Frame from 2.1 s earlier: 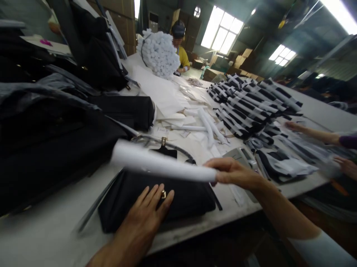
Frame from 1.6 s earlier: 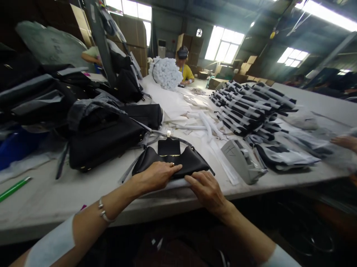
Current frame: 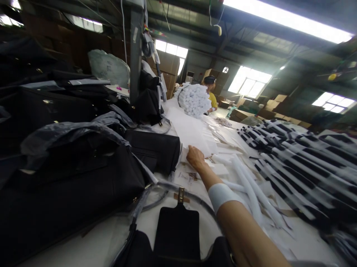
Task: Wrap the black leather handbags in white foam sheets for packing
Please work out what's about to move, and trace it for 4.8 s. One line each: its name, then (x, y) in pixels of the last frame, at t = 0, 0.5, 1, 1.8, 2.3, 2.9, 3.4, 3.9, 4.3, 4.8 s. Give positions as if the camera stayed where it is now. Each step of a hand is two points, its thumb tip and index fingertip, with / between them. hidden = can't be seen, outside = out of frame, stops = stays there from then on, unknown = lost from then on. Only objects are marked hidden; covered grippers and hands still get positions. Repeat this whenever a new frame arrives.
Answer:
wide white foam sheet: (200, 142) (219, 157) (267, 243) outside outside outside outside outside outside outside
right hand: (190, 153)/(188, 148) (246, 185)/(229, 170) outside outside outside outside unknown

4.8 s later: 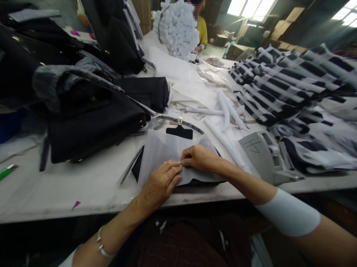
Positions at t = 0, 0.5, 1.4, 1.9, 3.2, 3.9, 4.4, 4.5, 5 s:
wide white foam sheet: (178, 157) (179, 156) (182, 156) (177, 159) (179, 159) (183, 159) (182, 160) (181, 161) (181, 164)
left hand: (180, 176)/(185, 169) (183, 176)/(185, 174) (190, 177)/(183, 163) (189, 179)/(194, 159) (184, 159)/(174, 148) (189, 158)/(176, 147) stops
right hand: (183, 163)/(183, 165) (182, 167)/(178, 166) (187, 168)/(188, 174) (177, 130)/(181, 124) (180, 158)/(185, 150) (182, 147)/(188, 149) (185, 141)/(192, 147) (186, 140)/(192, 142) (185, 143)/(188, 133)

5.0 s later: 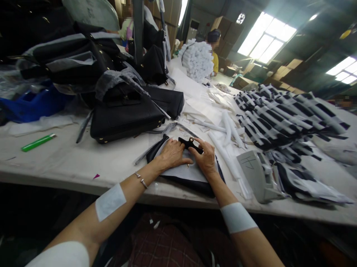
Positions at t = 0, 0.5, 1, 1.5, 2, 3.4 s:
left hand: (193, 161)/(184, 149) (186, 153)/(182, 150) (172, 146)/(178, 141) (176, 144)/(182, 142) (181, 179)/(186, 175) (177, 177)/(189, 171)
right hand: (192, 146)/(195, 138) (188, 152)/(185, 148) (192, 166)/(186, 163) (189, 169)/(184, 163) (192, 171)/(186, 164) (187, 165)/(187, 165)

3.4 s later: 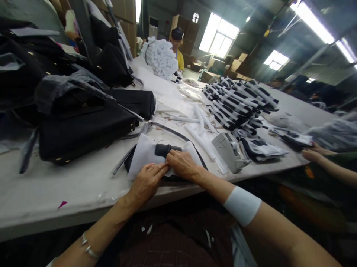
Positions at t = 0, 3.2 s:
black leather handbag with gold clasp: (166, 159) (175, 160)
left hand: (160, 175)/(171, 167) (172, 174)/(179, 166)

